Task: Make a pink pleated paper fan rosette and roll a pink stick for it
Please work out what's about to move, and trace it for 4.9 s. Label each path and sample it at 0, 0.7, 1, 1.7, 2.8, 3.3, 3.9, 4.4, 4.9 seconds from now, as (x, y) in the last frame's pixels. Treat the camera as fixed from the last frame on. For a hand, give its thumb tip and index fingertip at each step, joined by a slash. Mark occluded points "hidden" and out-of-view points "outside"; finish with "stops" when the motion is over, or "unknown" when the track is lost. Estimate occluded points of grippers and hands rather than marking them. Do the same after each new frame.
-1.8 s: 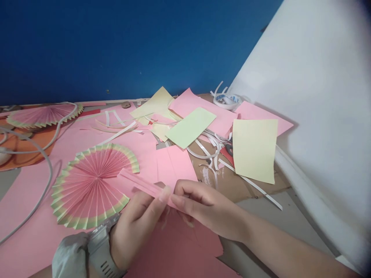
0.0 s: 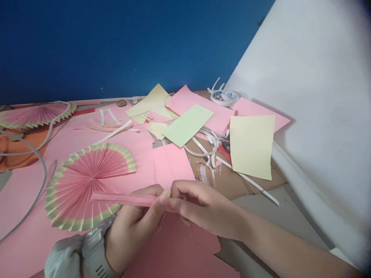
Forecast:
folded pink paper strip: (150, 202) (144, 200) (144, 201) (133, 202) (119, 205) (112, 214) (117, 214) (100, 224) (100, 220)
left hand: (167, 193)/(159, 218) (163, 189)/(156, 219) (163, 187)/(157, 218) (163, 191)/(159, 224) (159, 189)/(154, 225) (160, 194)/(152, 225) (166, 198)/(157, 227) (165, 196)/(154, 223) (164, 193)/(154, 224)
right hand: (164, 203)/(184, 211) (166, 200)/(186, 208) (168, 202)/(189, 208) (167, 194)/(187, 205) (172, 188)/(188, 204) (169, 193)/(185, 208) (165, 206)/(183, 212) (167, 195)/(185, 208) (168, 196)/(185, 205)

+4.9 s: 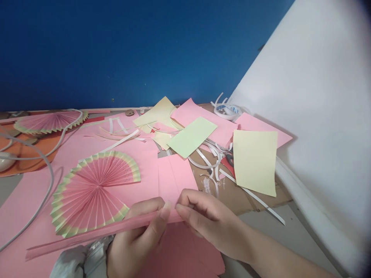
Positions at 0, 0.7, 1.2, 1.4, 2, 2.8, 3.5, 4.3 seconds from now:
folded pink paper strip: (107, 231) (112, 233) (99, 233) (117, 224) (145, 217) (246, 98) (155, 201) (181, 219)
left hand: (169, 205)/(159, 237) (175, 206)/(165, 239) (157, 197)/(152, 233) (170, 204)/(161, 236) (161, 209)/(149, 238) unknown
right hand: (174, 209)/(191, 220) (169, 220)/(184, 224) (182, 196)/(198, 208) (178, 204)/(189, 218) (189, 198)/(206, 212) (227, 157)/(236, 178) (188, 192)/(190, 216) (183, 193)/(191, 216)

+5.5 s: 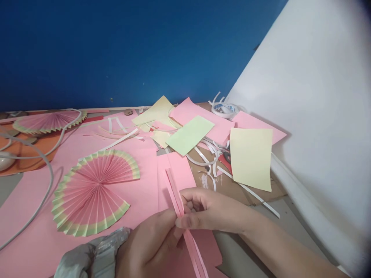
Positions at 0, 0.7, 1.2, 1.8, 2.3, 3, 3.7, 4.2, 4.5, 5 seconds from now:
folded pink paper strip: (185, 228) (180, 226) (175, 208) (177, 208) (177, 209) (178, 209) (177, 204) (178, 208) (177, 207) (178, 210)
right hand: (178, 229)/(194, 214) (173, 213)/(191, 212) (177, 195)/(179, 209) (175, 194)/(180, 203) (181, 185)/(182, 195) (173, 197)/(184, 210) (176, 199)/(186, 204) (174, 199)/(189, 205) (174, 200)/(184, 207) (175, 202)/(189, 208)

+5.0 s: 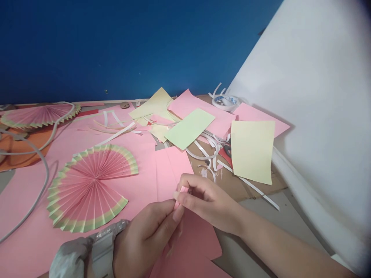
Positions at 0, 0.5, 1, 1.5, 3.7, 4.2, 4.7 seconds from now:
folded pink paper strip: (177, 205) (177, 199) (178, 195) (180, 196) (178, 198) (179, 192) (178, 195)
left hand: (181, 207)/(175, 238) (180, 199)/(179, 236) (180, 198)/(179, 230) (180, 199)/(187, 229) unknown
right hand: (173, 197)/(189, 202) (178, 184)/(187, 200) (183, 178)/(191, 200) (182, 181)/(195, 196) (172, 190)/(189, 198) (176, 184)/(189, 198) (173, 184)/(192, 197)

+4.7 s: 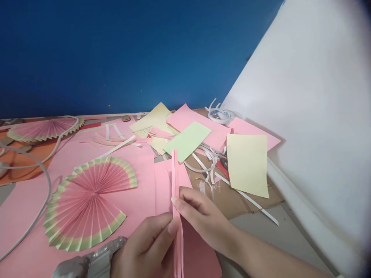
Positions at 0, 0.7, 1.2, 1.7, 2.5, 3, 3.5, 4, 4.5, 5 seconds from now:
folded pink paper strip: (176, 210) (176, 200) (180, 192) (174, 188) (178, 178) (173, 180) (173, 178) (169, 178) (166, 177) (162, 177)
left hand: (175, 222)/(179, 229) (180, 222)/(172, 258) (185, 224)/(182, 255) (179, 217)/(180, 253) (179, 220)/(176, 255) (181, 222)/(177, 261) (181, 221)/(180, 251) (179, 218)/(178, 251) (174, 217)/(179, 244) (174, 215)/(177, 243)
right hand: (171, 199)/(189, 213) (172, 197)/(186, 213) (177, 190)/(193, 207) (175, 195)/(188, 210) (181, 188)/(190, 207) (174, 196)/(189, 210) (177, 191)/(188, 211) (174, 196)/(186, 214) (175, 195)/(188, 214) (171, 200)/(180, 216)

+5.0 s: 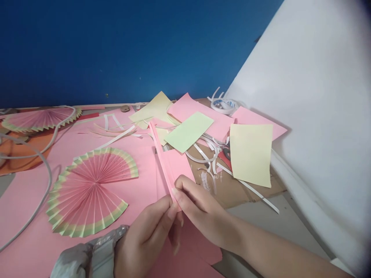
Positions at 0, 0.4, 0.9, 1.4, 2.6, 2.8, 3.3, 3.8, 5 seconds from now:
folded pink paper strip: (164, 166) (166, 165) (162, 166) (136, 184) (159, 185) (160, 184) (161, 187) stops
left hand: (177, 203)/(180, 229) (177, 201)/(181, 228) (173, 208)/(175, 235) (160, 190)/(160, 209) (170, 200)/(171, 225) (172, 203)/(170, 230) (175, 210)/(180, 240) (175, 210)/(178, 236) (172, 201)/(170, 214)
right hand: (174, 188)/(183, 204) (177, 185)/(186, 205) (176, 196)/(186, 208) (172, 208)/(187, 221) (178, 203)/(189, 211) (179, 205)/(189, 212) (180, 207)/(190, 212) (183, 211)/(191, 213) (181, 214)/(184, 216)

